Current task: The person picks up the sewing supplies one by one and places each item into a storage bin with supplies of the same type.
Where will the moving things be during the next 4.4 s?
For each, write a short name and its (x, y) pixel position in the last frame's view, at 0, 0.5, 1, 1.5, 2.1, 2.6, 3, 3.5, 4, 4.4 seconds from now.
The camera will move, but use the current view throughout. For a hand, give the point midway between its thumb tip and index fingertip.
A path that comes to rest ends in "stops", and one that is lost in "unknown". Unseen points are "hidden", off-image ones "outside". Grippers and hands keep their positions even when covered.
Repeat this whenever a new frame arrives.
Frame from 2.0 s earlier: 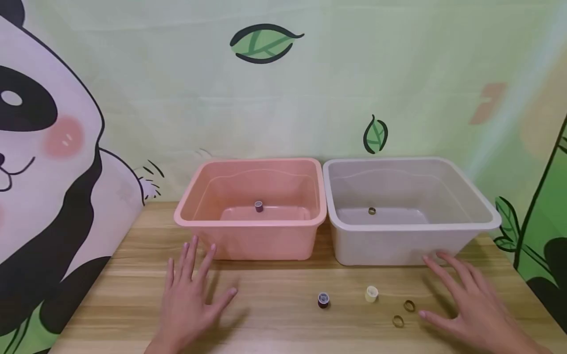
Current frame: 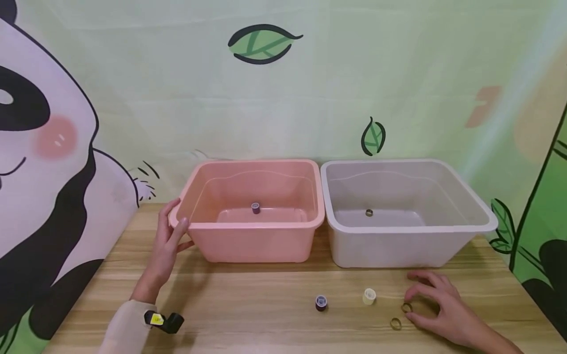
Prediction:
brass thimble ring: (407, 308) (406, 308) (412, 298) (429, 291) (443, 270) (440, 237) (431, 207) (423, 175) (411, 164) (401, 161)
right hand: (392, 298) (393, 299) (399, 292) (415, 285) (428, 267) (426, 236) (419, 208) (409, 177) (396, 166) (388, 164)

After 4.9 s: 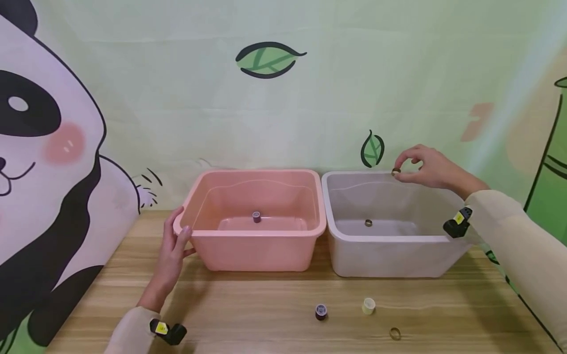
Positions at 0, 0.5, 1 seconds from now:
brass thimble ring: (396, 172) (387, 197) hidden

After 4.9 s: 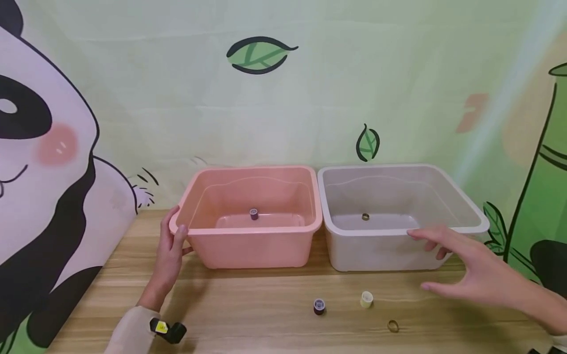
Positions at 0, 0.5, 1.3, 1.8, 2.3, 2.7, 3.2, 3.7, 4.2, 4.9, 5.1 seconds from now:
brass thimble ring: (393, 326) (393, 326) (393, 326) (390, 322) (388, 318) (388, 318) (390, 310) (394, 302) (399, 295) (407, 285) (409, 279)
right hand: (402, 254) (388, 282) (379, 306) (377, 309) (376, 308) (375, 307) (378, 301) (382, 294) (387, 288) (394, 278) (397, 274)

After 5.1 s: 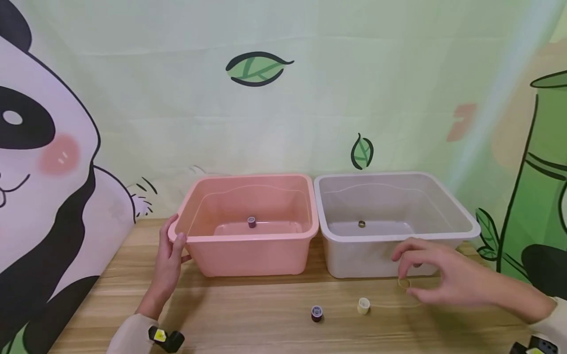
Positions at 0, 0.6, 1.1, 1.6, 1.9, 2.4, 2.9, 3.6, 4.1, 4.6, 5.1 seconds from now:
brass thimble ring: (404, 282) (402, 259) (402, 229) (399, 211) (398, 200) (395, 188) (392, 182) (387, 182) (385, 189) (374, 234) (374, 234)
right hand: (393, 279) (391, 256) (392, 228) (389, 212) (388, 201) (383, 190) (380, 184) (376, 184) stops

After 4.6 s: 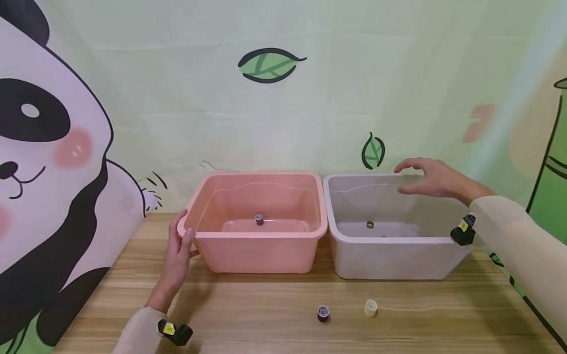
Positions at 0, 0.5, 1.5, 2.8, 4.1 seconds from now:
right hand: (384, 182) (384, 182) (390, 184) (384, 223) (362, 288)

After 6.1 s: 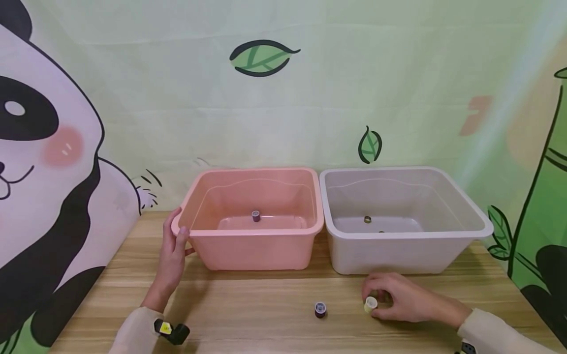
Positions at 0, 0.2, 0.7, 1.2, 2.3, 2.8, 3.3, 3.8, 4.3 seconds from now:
pale yellow thread spool: (370, 305) (370, 304) (370, 304) (371, 300) (369, 292) (363, 289) (354, 273) (342, 240) (324, 212)
right hand: (358, 298) (358, 298) (357, 298) (358, 294) (354, 287) (351, 284) (342, 269) (331, 238) (315, 213)

